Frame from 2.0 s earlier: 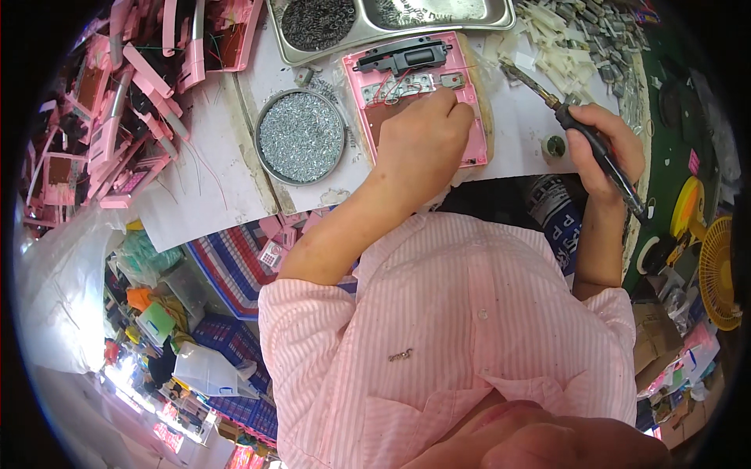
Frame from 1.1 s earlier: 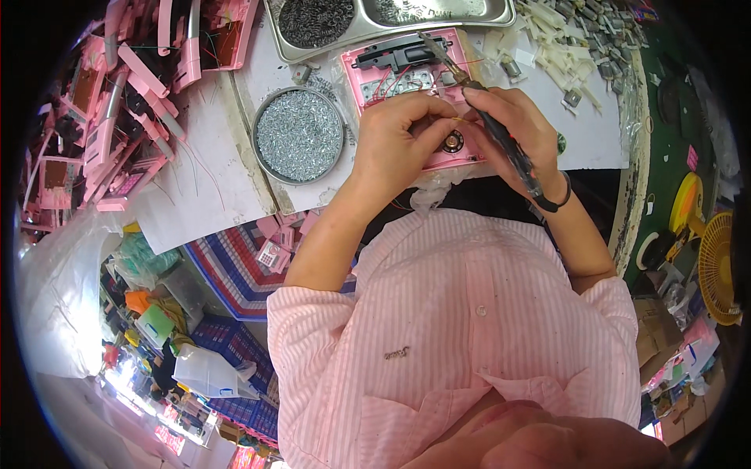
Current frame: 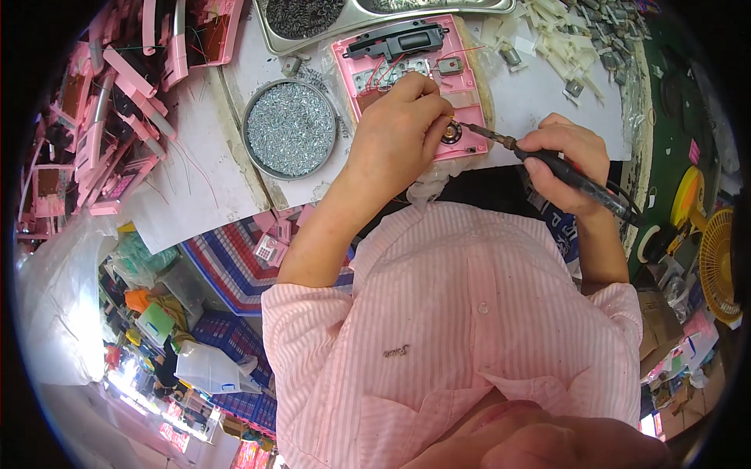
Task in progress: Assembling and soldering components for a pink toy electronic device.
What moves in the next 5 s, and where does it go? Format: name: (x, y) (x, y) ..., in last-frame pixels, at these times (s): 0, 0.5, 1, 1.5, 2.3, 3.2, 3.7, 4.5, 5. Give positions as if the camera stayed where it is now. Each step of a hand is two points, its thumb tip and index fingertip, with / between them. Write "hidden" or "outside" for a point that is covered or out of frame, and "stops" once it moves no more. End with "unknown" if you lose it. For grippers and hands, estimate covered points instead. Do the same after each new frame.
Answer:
black soldering iron: (554, 165) (564, 164) (559, 167) (556, 169) (578, 156) (585, 129) (566, 116) (562, 113) (560, 113)
left hand: (445, 119)/(447, 112) (444, 126)/(455, 115) (446, 129)/(453, 118) (444, 133)/(450, 120) (442, 132)/(450, 120) (445, 65)/(439, 60) stops
right hand: (528, 161)/(525, 143) (545, 159)/(541, 140) (533, 163)/(531, 147) (528, 165)/(525, 148) (561, 156)/(558, 134) (566, 122)/(563, 98) (536, 103)/(533, 81) (532, 101)/(530, 80) (527, 101)/(525, 78)

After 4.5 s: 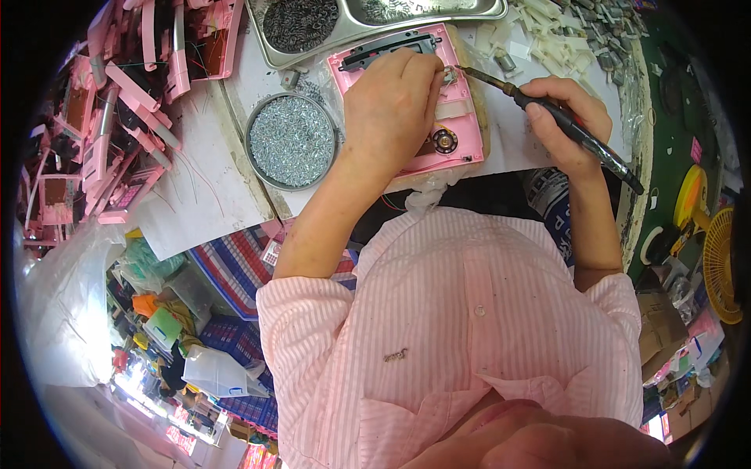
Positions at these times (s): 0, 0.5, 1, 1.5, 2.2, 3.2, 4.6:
black soldering iron: (557, 118) (555, 119) (562, 122) (567, 125) (664, 154) hidden hidden
left hand: (440, 76)/(437, 67) (439, 75)/(437, 68) (439, 76)/(437, 72) (441, 78)/(437, 70) (418, 91)/(411, 76) (416, 87)/(413, 71) (411, 135)/(421, 90)
right hand: (527, 108)/(524, 86) (522, 108)/(519, 85) (536, 117)/(532, 93) (542, 119)/(540, 94) (654, 129)/(667, 120) (452, 161)/(448, 132) (488, 60)/(494, 51)

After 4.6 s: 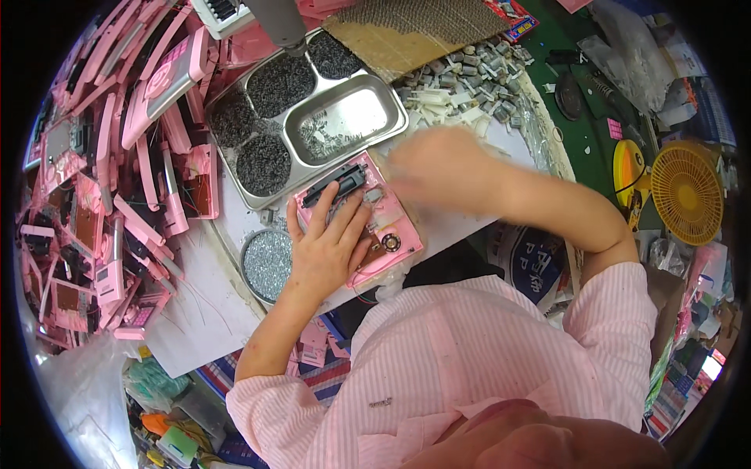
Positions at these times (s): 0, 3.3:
left hand: (367, 242)/(365, 205) (381, 266)/(374, 204)
right hand: (407, 166)/(410, 156) (556, 50)/(558, 17)

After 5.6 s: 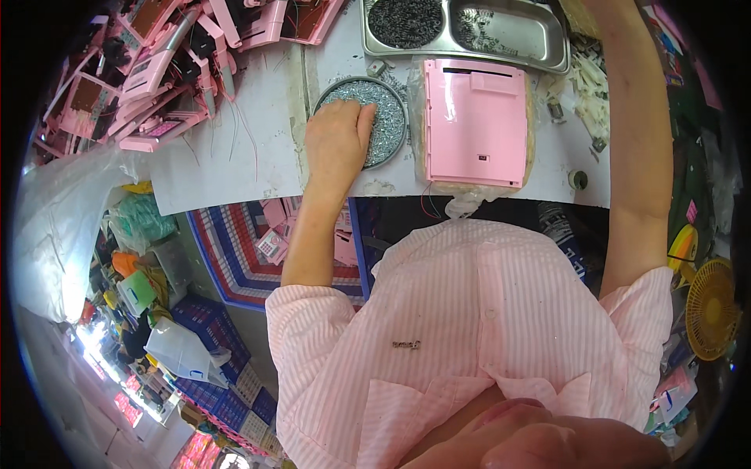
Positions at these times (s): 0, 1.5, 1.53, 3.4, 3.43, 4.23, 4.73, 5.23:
grey electric screwdriver: hidden (657, 209) (657, 209) (658, 168) (654, 162) (666, 153) (673, 191) (666, 197)
left hand: (372, 113)/(359, 119) (511, 194)/(504, 184) (512, 195)/(505, 184) (455, 123)/(446, 112) (425, 105)/(414, 98) (466, 150)/(463, 140) (511, 176)/(512, 160) (515, 170)/(510, 161)

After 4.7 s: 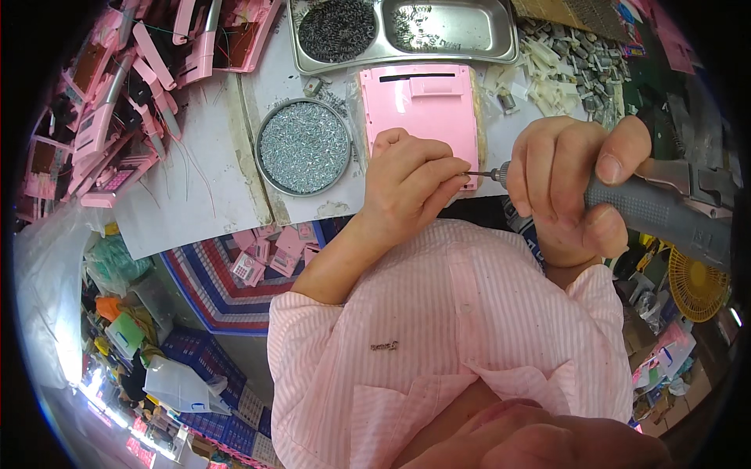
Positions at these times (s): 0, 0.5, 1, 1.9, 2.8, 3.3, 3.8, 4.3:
grey electric screwdriver: (640, 205) (630, 216) (592, 50) (541, 116) (427, 1) (410, 74) (422, 56) (390, 104)
left hand: (463, 181)/(461, 166) (466, 174)/(459, 167) (439, 151)/(418, 161) (412, 142)/(411, 135) (319, 136)/(315, 132) (376, 140)/(369, 133) (343, 147)/(335, 137) (378, 150)/(372, 146)
right hand: (603, 245)/(617, 169) (587, 245)/(595, 172) (514, 44)/(514, 12) (471, 150)/(449, 76) (351, 45)/(348, 26) (355, 126)/(327, 77) (334, 112)/(345, 90) (359, 147)/(313, 98)

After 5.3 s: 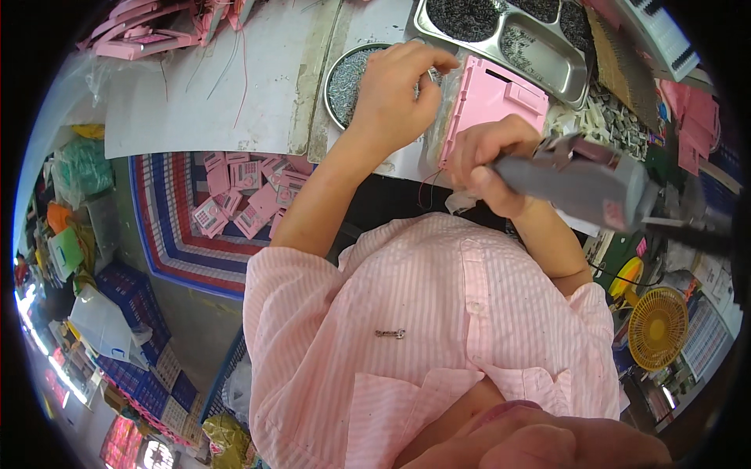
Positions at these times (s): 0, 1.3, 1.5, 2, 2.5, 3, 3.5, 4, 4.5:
pink toy housing with circuit board: (494, 123) (494, 123) (494, 123) (503, 135) (235, 232) hidden hidden hidden hidden
pink plastic back cover: (495, 118) (495, 118) (495, 118) (504, 132) (236, 228) hidden hidden hidden hidden
grey electric screwdriver: (563, 185) (561, 185) (553, 192) (677, 218) (694, 218) (689, 135) (690, 106) hidden hidden
pink toy housing with circuit board: hidden hidden hidden hidden hidden hidden hidden outside (525, 152)
left hand: (426, 75)/(448, 64) (402, 149)/(413, 109) (394, 145)/(409, 105) (526, 107)/(533, 81) (246, 239)/(247, 230) outside unknown
right hand: (466, 174)/(480, 152) (499, 172)/(505, 138) (480, 175)/(491, 149) (654, 224)/(647, 176) (680, 219)/(685, 168) (632, 131)/(651, 82) (631, 132)/(670, 111) (576, 128)/(540, 56) (559, 143)/(531, 126)

